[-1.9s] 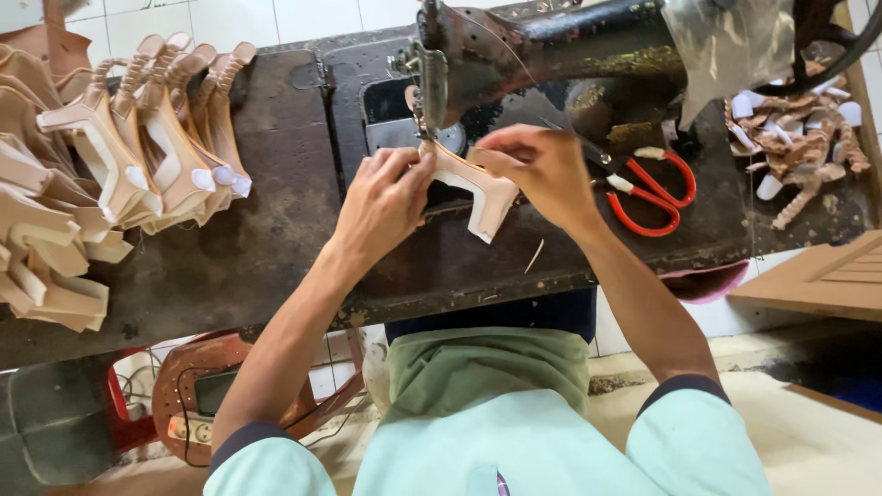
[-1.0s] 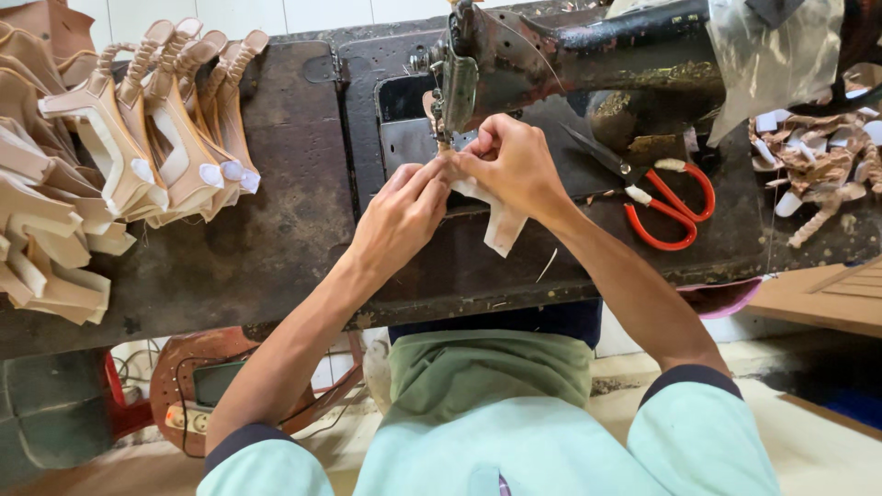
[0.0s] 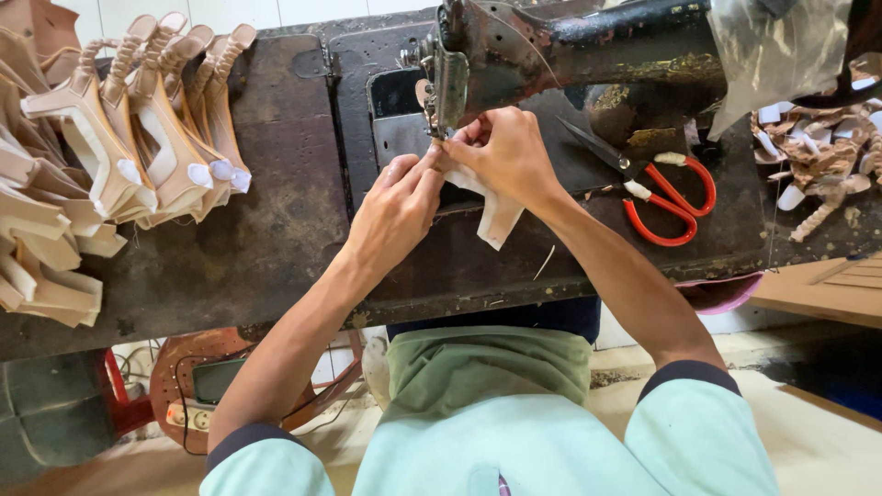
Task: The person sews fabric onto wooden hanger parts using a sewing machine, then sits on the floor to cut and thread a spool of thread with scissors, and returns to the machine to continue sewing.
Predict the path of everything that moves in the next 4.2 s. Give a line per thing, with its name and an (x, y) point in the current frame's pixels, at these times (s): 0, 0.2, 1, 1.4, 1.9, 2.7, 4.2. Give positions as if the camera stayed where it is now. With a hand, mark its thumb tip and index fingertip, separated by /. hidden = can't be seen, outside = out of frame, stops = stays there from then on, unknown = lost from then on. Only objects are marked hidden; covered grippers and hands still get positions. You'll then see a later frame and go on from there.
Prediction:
beige Y-shaped piece with braided strap: (471, 180) (469, 181) (473, 174) (480, 173) (476, 172) (469, 171) (477, 155)
black sewing machine handwheel: (861, 55) (861, 55) (871, 21) (872, 27) (874, 24) outside (856, 49)
left hand: (435, 189)/(436, 173) (432, 190)/(435, 171) (430, 188)/(447, 149) (435, 189)/(452, 150) (432, 217)/(453, 154) (425, 224)/(441, 152) (428, 192)/(442, 143)
right hand: (449, 143)/(468, 144) (450, 144)/(472, 148) outside outside outside (485, 104)/(488, 86) (846, 24)/(867, 12)

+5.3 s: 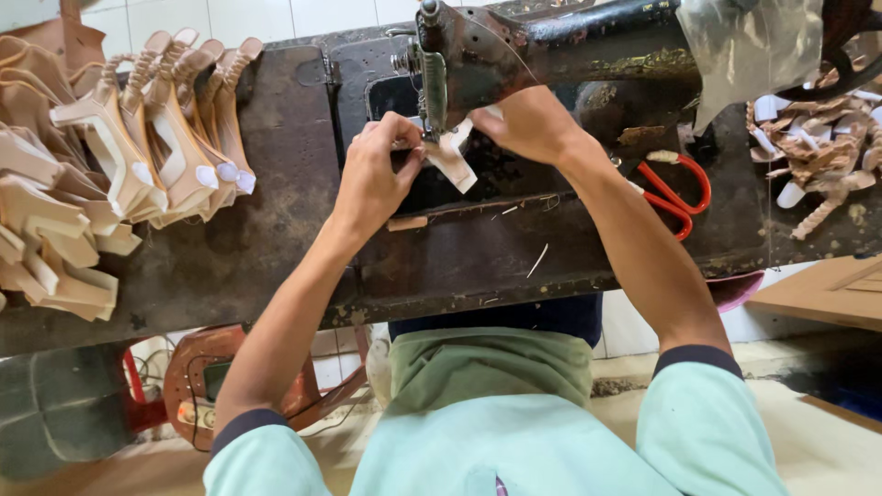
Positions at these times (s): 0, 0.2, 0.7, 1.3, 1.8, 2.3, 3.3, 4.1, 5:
beige Y-shaped piece with braided strap: (446, 152) (448, 153) (447, 151) (453, 145) (405, 116) (403, 113) (401, 99) (402, 94) (410, 127)
left hand: (421, 153)/(410, 139) (421, 150)/(410, 136) (420, 143)/(415, 136) (424, 141)/(422, 128) (434, 203)/(447, 161) (420, 190)/(433, 161) (430, 168)/(439, 154) (430, 167)/(439, 152) (423, 175)/(437, 149)
right hand: (474, 121)/(488, 130) (473, 123)/(478, 119) (474, 114)/(481, 95) (472, 110)/(480, 83) (481, 72)/(482, 21) (473, 113)/(476, 82) (466, 89)/(473, 71) (465, 84)/(474, 67) (463, 65)/(460, 29)

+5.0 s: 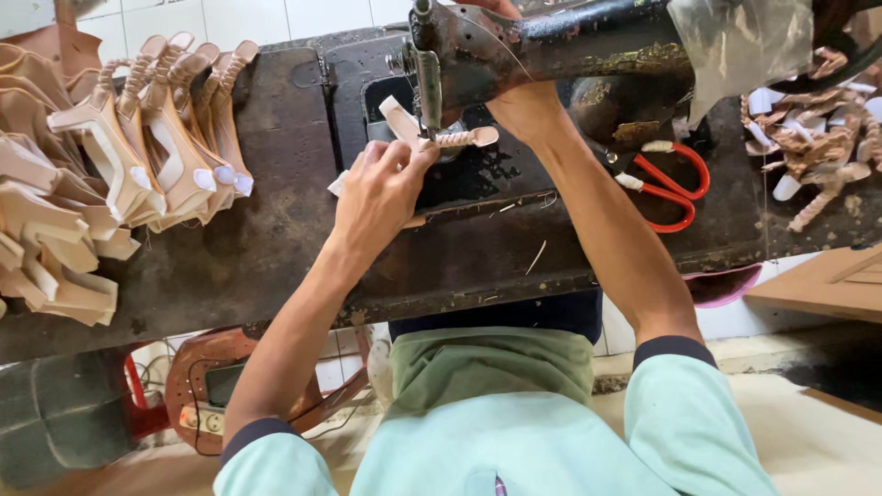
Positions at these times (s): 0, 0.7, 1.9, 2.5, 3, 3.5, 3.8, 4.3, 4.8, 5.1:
beige Y-shaped piece with braided strap: (404, 127) (409, 123) (408, 152) (454, 168) (461, 158) (457, 152) (453, 153) (440, 162) (381, 204) (380, 195)
black sewing machine handwheel: (843, 39) (843, 39) (843, 39) (843, 39) (824, 28) (838, 19) (848, 13) outside hidden hidden
left hand: (418, 175)/(431, 149) (417, 168)/(431, 146) (407, 130)/(407, 116) (427, 159)/(411, 138) (426, 151)/(411, 130) (418, 149)/(394, 143) (411, 151)/(390, 152) (397, 165)/(381, 171) (338, 214)/(319, 196) (339, 209)/(321, 190)
right hand: (456, 64)/(452, 28) (462, 140)/(469, 130) (476, 112)/(490, 108) (480, 120)/(476, 115) (810, 43)/(801, 27) (669, 48)/(677, 49) (472, 43)/(442, 29) outside/(831, 14) (774, 71)/(760, 90) (753, 203)/(710, 206)

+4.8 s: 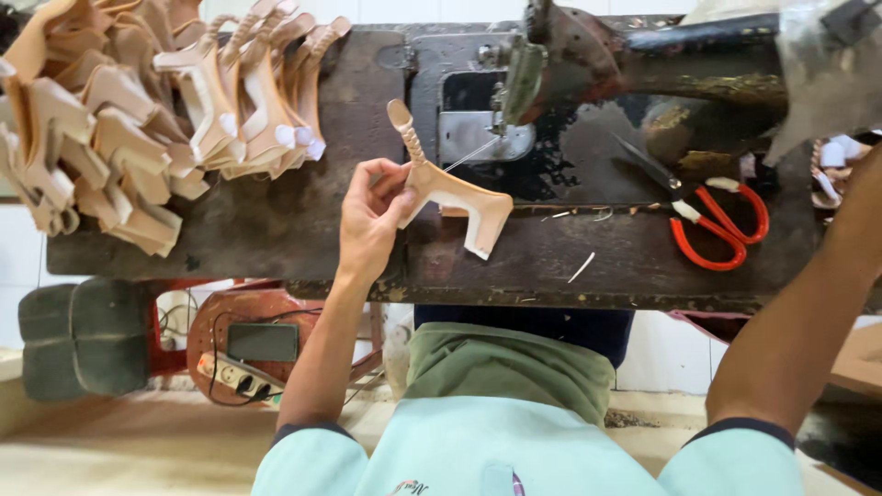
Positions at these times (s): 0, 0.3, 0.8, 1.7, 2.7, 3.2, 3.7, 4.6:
beige Y-shaped piece with braided strap: (452, 190) (452, 181) (462, 151) (446, 130) (453, 115) (455, 112) (472, 79) (439, 126)
small white fastener tab: hidden hidden (648, 288) (506, 142) (508, 137) (511, 138) (496, 139) (496, 130)
left hand: (410, 192)/(396, 172) (411, 187)/(399, 167) (436, 152)/(425, 127) (500, 179)/(490, 165) (493, 170)/(510, 134) (493, 171)/(511, 139) (470, 150)/(483, 138) (512, 170)/(496, 135)
right hand: (867, 123)/(846, 140) (842, 239)/(792, 237) (664, 285)/(673, 272) (518, 140)/(524, 133) outside outside (563, 39)/(545, 9) (547, 118)/(546, 105)

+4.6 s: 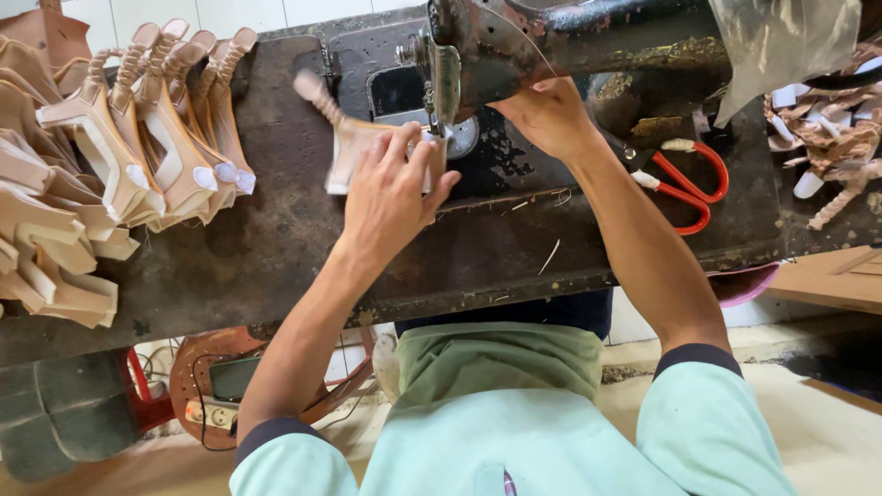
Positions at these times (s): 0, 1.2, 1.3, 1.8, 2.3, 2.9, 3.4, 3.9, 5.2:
beige Y-shaped piece with braided strap: (365, 142) (461, 188) (480, 178) (477, 118) (462, 115) (384, 119) (433, 163) (441, 156) (400, 103)
left hand: (456, 177)/(431, 142) (439, 172)/(427, 134) (439, 176)/(431, 126) (444, 172)/(426, 154) (432, 144)/(431, 117) (449, 181)/(435, 147) (468, 178)/(447, 151) (468, 171)/(439, 138) (410, 85)/(414, 70)
right hand: (486, 109)/(482, 95) (485, 108)/(483, 99) (490, 96)/(495, 102) (493, 101)/(504, 118) (487, 102)/(483, 101) (487, 99)/(479, 89) (486, 99)/(478, 88) (487, 100)/(477, 86) outside

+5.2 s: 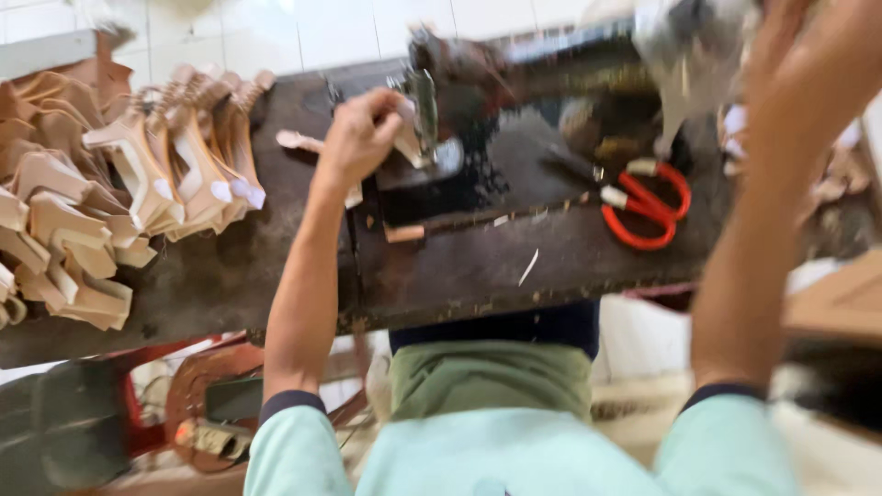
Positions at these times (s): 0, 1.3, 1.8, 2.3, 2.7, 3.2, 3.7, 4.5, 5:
beige Y-shaped piece with braided strap: (393, 132) (343, 143) stops
thin pale sewing thread: hidden (671, 208) (671, 208) (671, 208) (626, 286) (624, 228) (623, 183) (610, 185) (581, 216)
left hand: (397, 114)/(402, 102) (390, 148)/(401, 134) (459, 243)/(465, 238) (456, 267)/(463, 242) (450, 251)/(457, 236) (546, 257)/(555, 248) (642, 285)/(653, 276) (632, 287)/(641, 279) (686, 278)/(697, 226)
right hand: (773, 16)/(783, 18) (505, 317)/(516, 314) (494, 311)/(504, 309) (512, 276)/(516, 274) (519, 252)/(521, 245) (646, 303)/(640, 303) (747, 295)/(737, 289) (751, 382)/(740, 374) (789, 318)/(776, 318)

